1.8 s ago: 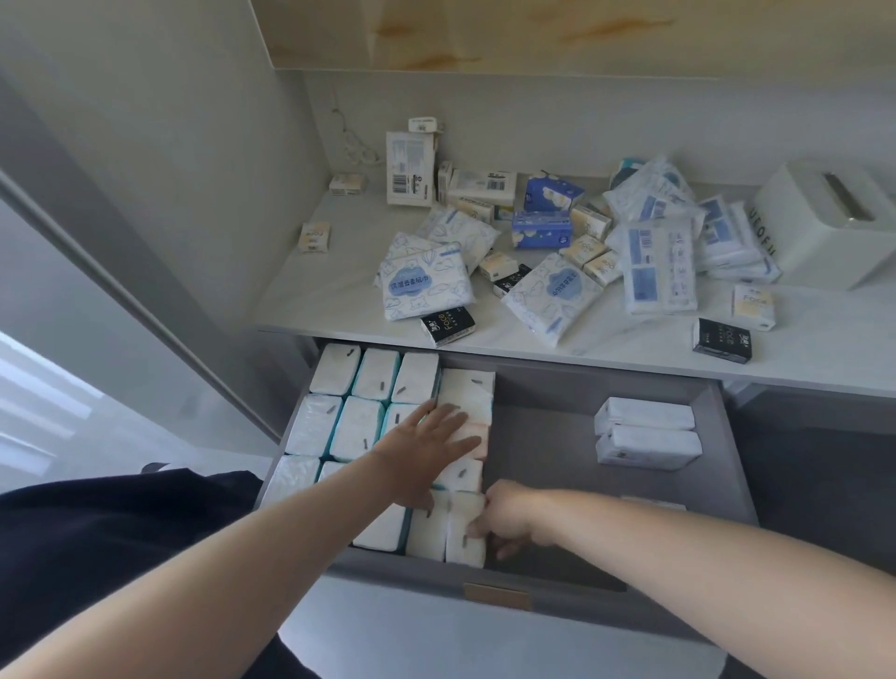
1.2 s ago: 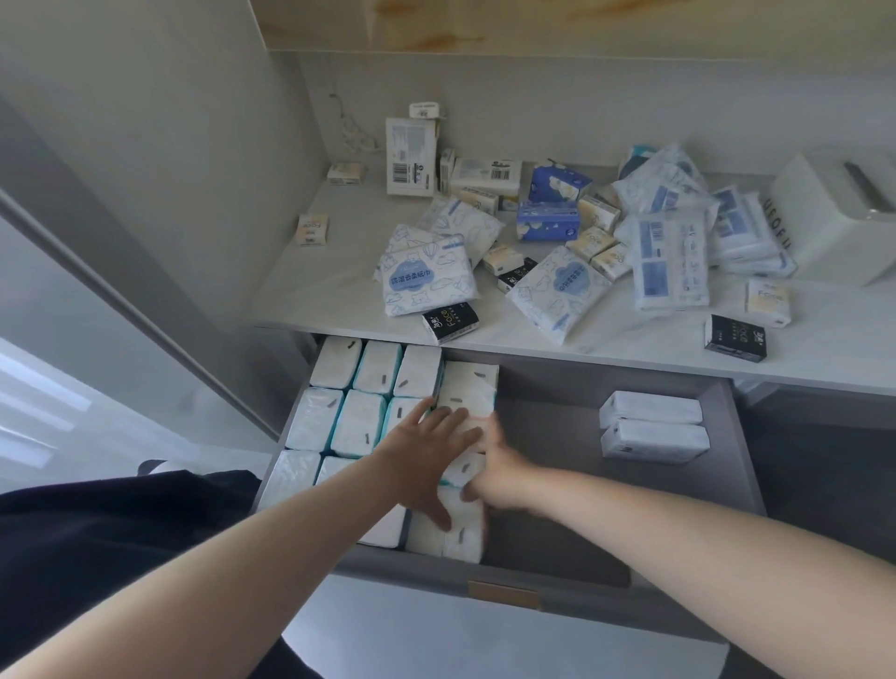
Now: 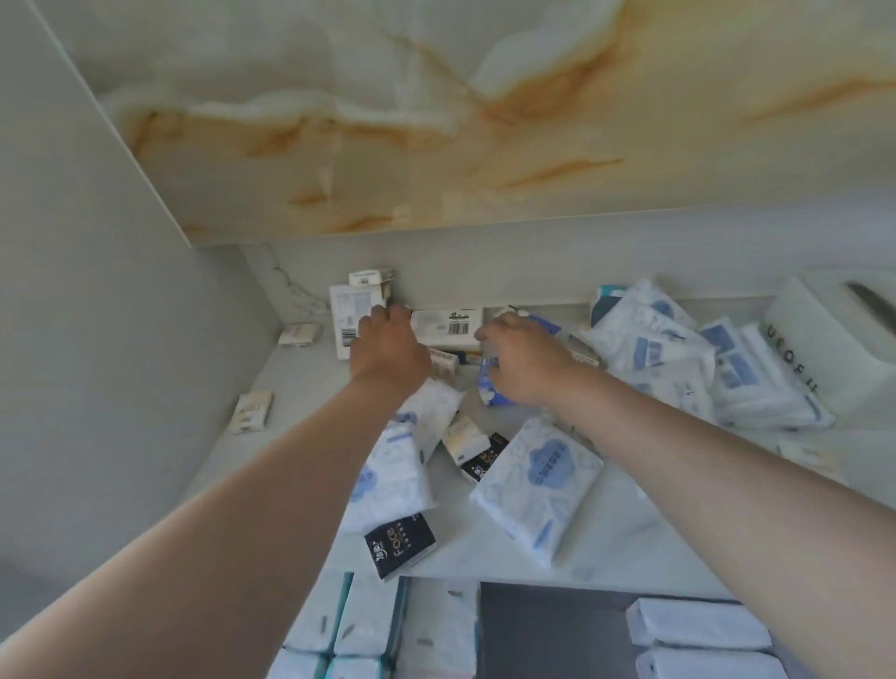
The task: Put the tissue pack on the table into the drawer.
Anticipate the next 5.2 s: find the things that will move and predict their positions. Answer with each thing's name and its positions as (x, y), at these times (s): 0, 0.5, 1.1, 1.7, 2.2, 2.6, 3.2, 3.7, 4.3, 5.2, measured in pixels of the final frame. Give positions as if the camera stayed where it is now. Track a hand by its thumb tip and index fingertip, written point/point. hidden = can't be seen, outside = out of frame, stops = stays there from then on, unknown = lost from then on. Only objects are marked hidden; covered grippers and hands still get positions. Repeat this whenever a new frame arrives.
white tissue pack with orange and navy side: (354, 315) (376, 315) (358, 317) (326, 575) outside outside outside outside outside outside
white tissue pack with orange and navy side: (448, 328) (444, 336) (461, 327) outside outside (504, 641) (503, 629) (503, 619) stops
left hand: (412, 343)/(401, 314) (386, 329)/(330, 314) (357, 318)/(338, 313) (307, 621)/(288, 566) outside/(390, 646) outside/(424, 671) outside/(481, 673) outside outside (613, 391)/(618, 351)
right hand: (495, 364)/(480, 334) (463, 363)/(461, 329) (483, 364)/(475, 320) (412, 648)/(457, 615) (539, 670)/outside outside/(505, 672) outside outside outside/(507, 637) (656, 417)/(680, 312)

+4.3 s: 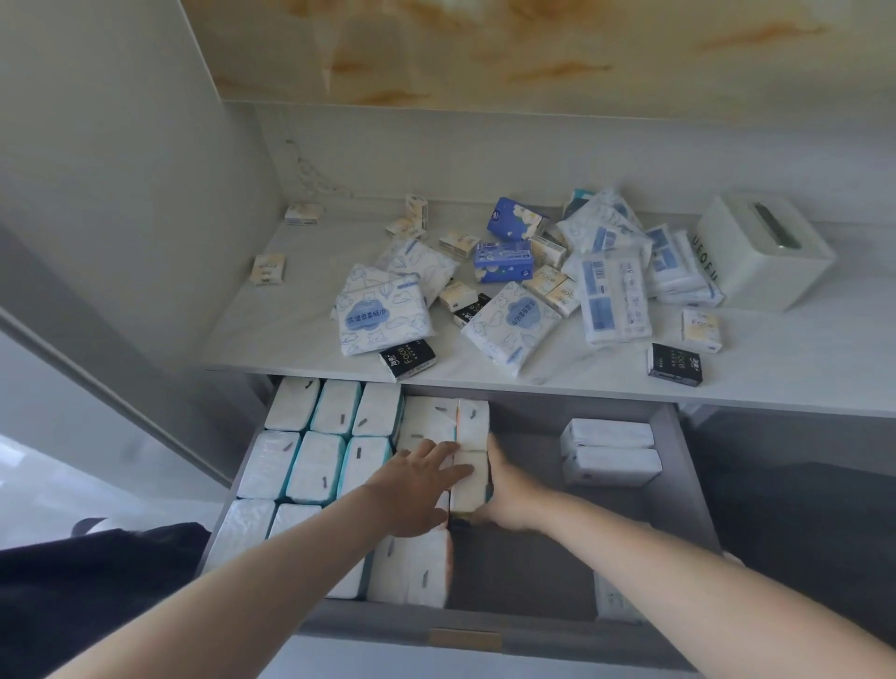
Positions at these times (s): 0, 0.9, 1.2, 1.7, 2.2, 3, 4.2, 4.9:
white tissue pack with teal and navy side: (577, 202) (577, 202) (583, 203) (593, 206) (594, 189) (623, 172) (516, 544) (471, 558)
flat white tissue pack with blue cloud: (599, 217) (599, 217) (587, 209) (572, 216) (572, 214) (561, 234) stops
left hand: (449, 509)/(474, 458) (575, 258)/(583, 231) (576, 219)/(580, 187) (583, 221)/(571, 193) (586, 238)/(574, 176) (604, 185)/(617, 140) (434, 548)/(470, 505) (451, 578)/(471, 501)
right hand: (467, 522)/(480, 428) (602, 285)/(631, 208) (571, 276)/(590, 208) (604, 223)/(599, 227) (592, 221)/(596, 210) (621, 196)/(645, 156) (517, 556)/(521, 518) (474, 574)/(482, 524)

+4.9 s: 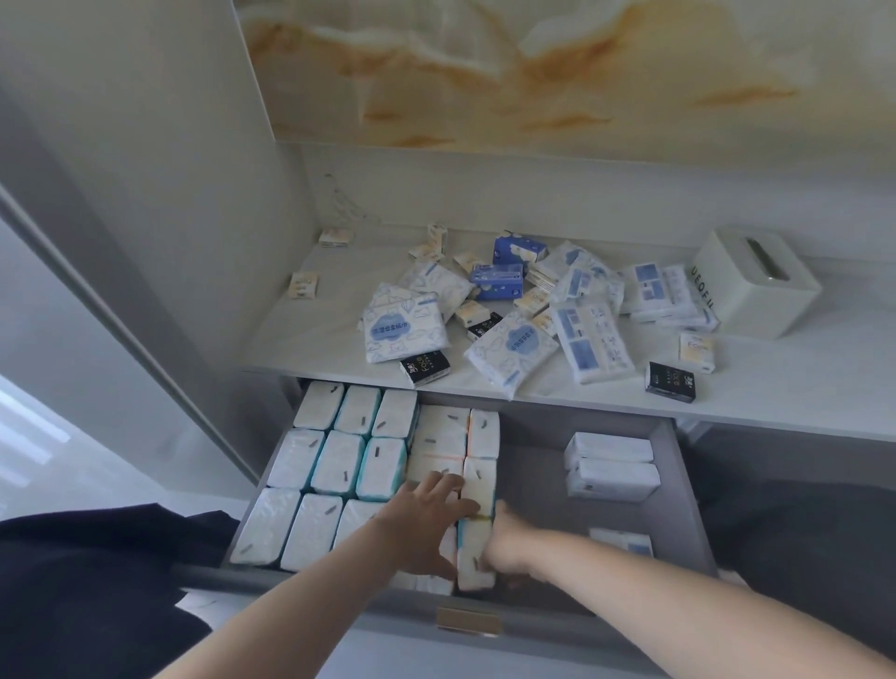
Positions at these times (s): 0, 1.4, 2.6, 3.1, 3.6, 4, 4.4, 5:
small yellow pocket tissue pack: (533, 301) (541, 291) (430, 500) (430, 454) (435, 433) (429, 423) stops
small yellow pocket tissue pack: (546, 321) (553, 317) (478, 582) (465, 474) (460, 434) (456, 426) stops
left hand: (457, 568)/(478, 499) (539, 298)/(535, 281) (431, 509)/(445, 490) (435, 462)/(434, 441) (431, 452)/(431, 433) (412, 443)/(422, 429) (461, 404)/(463, 404) (479, 293)/(491, 286)
right hand: (479, 566)/(487, 523) (572, 308)/(555, 301) (460, 588)/(471, 582) (457, 493)/(474, 494) (469, 451)/(476, 405) (460, 456)/(460, 420) (492, 404)/(487, 403) (556, 293)/(550, 281)

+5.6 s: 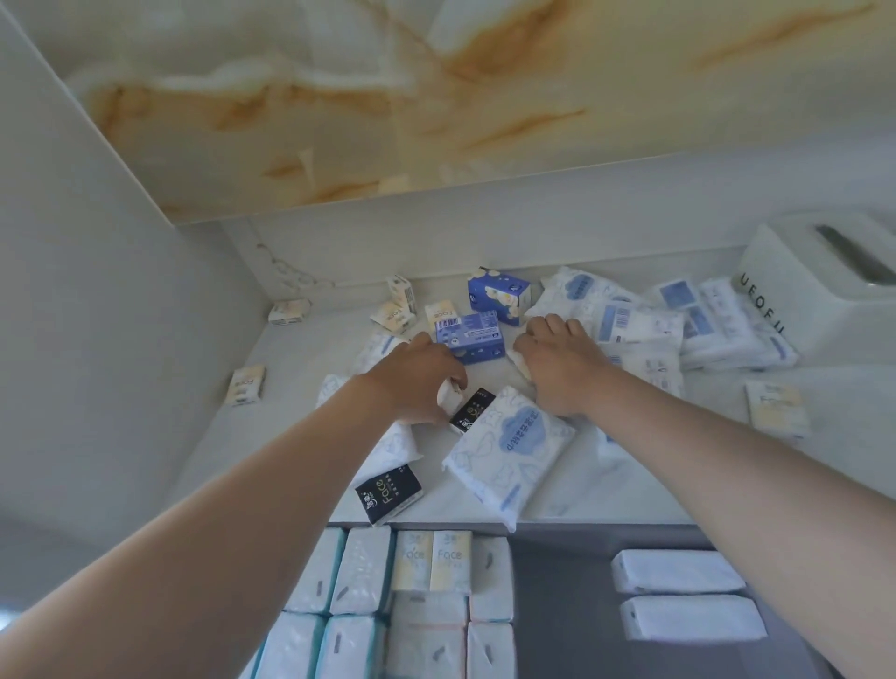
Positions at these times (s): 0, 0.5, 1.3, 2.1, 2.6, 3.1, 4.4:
small yellow pocket tissue pack: (449, 396) (423, 455) (426, 640) (407, 613) (409, 626) stops
small yellow pocket tissue pack: (519, 361) (501, 380) (468, 627) (439, 623) (450, 622) stops
small yellow pocket tissue pack: (245, 385) (245, 385) (245, 385) (245, 385) (245, 385) hidden (320, 521)
bunch of small yellow pocket tissue packs: (396, 305) (396, 305) (396, 305) (396, 305) (396, 305) (380, 317) (335, 333)
left hand: (448, 417)/(465, 384) (444, 488)/(432, 411) (385, 655)/(437, 597) (369, 619)/(406, 568) (251, 424)/(260, 387) (274, 391)/(270, 355) (326, 534)/(338, 480)
right hand: (536, 378)/(522, 345) (502, 415)/(492, 356) outside/(459, 617) (410, 623)/(413, 592) (327, 387)/(321, 383) (366, 320)/(378, 287) (345, 380)/(328, 340)

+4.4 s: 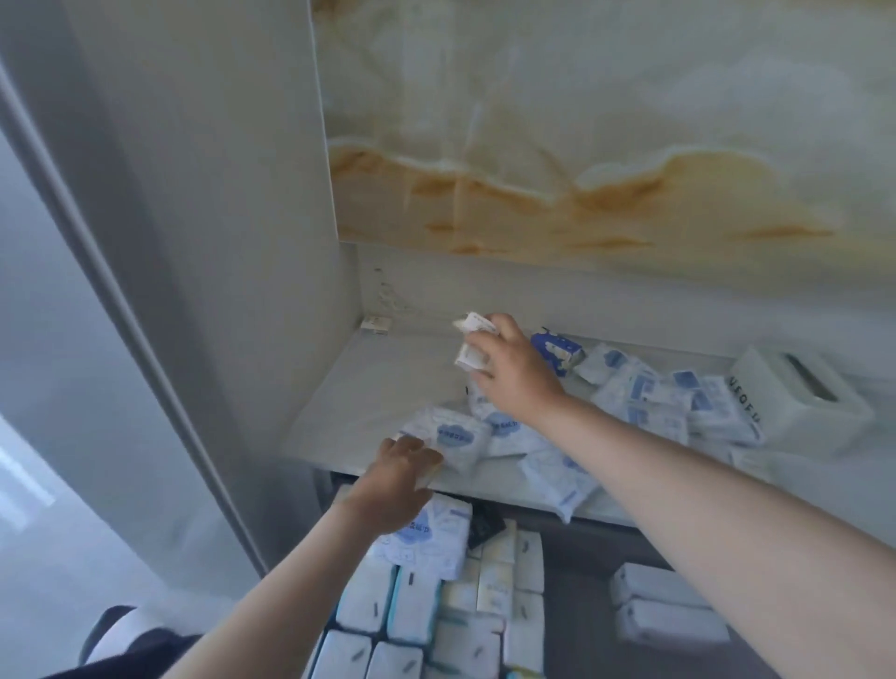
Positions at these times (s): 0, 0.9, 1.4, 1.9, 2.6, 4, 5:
small yellow pocket tissue pack: (426, 476) outside (466, 677) (465, 675) (467, 662) outside hidden
bunch of small yellow pocket tissue packs: (475, 342) (497, 574) (498, 591) (504, 635) (514, 674) (489, 649) outside
left hand: (430, 486)/(441, 450) outside/(461, 669) outside/(477, 633) outside/(470, 636) (455, 659)/(477, 614) outside (451, 376)/(452, 352)
right hand: (477, 374)/(470, 345) (491, 629)/(490, 545) (515, 585)/(493, 535) (511, 643)/(512, 612) (518, 664)/(528, 669) outside/(496, 630) (502, 386)/(497, 373)

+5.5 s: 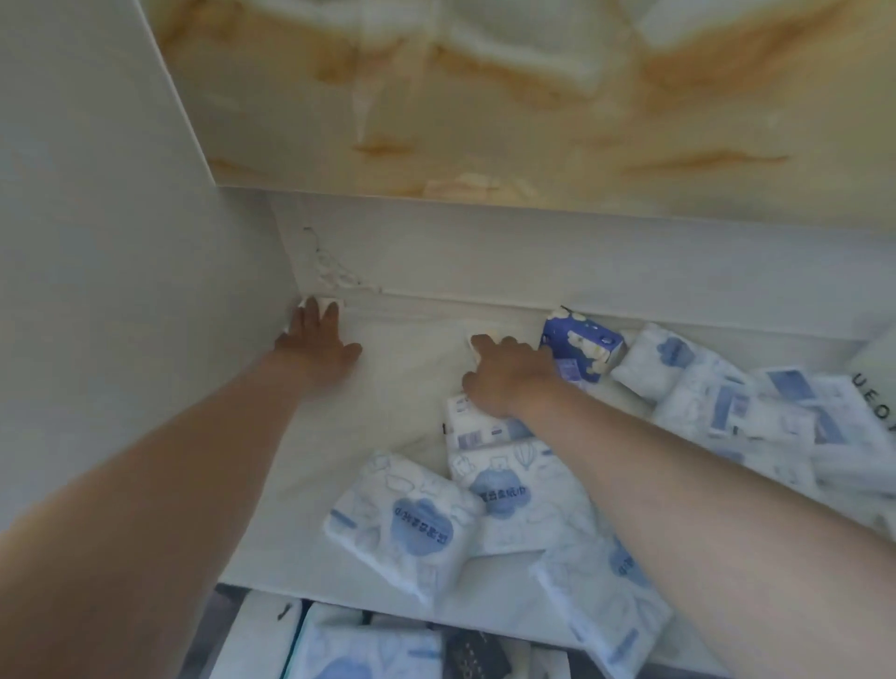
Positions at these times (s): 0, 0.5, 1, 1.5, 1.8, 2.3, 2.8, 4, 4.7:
small yellow pocket tissue pack: (319, 308) (347, 333) (468, 322) outside outside outside outside outside outside
small yellow pocket tissue pack: (476, 347) (447, 361) (518, 374) outside outside outside outside outside outside
small yellow pocket tissue pack: outside outside outside outside outside (895, 593) outside outside outside
left hand: (356, 342)/(329, 302) (333, 347)/(340, 330) (484, 340)/(462, 309) outside/(830, 493) outside outside outside outside outside
right hand: (471, 371)/(479, 340) (457, 369)/(449, 341) (520, 395)/(512, 344) outside outside/(893, 526) outside/(895, 543) outside/(762, 624) outside outside

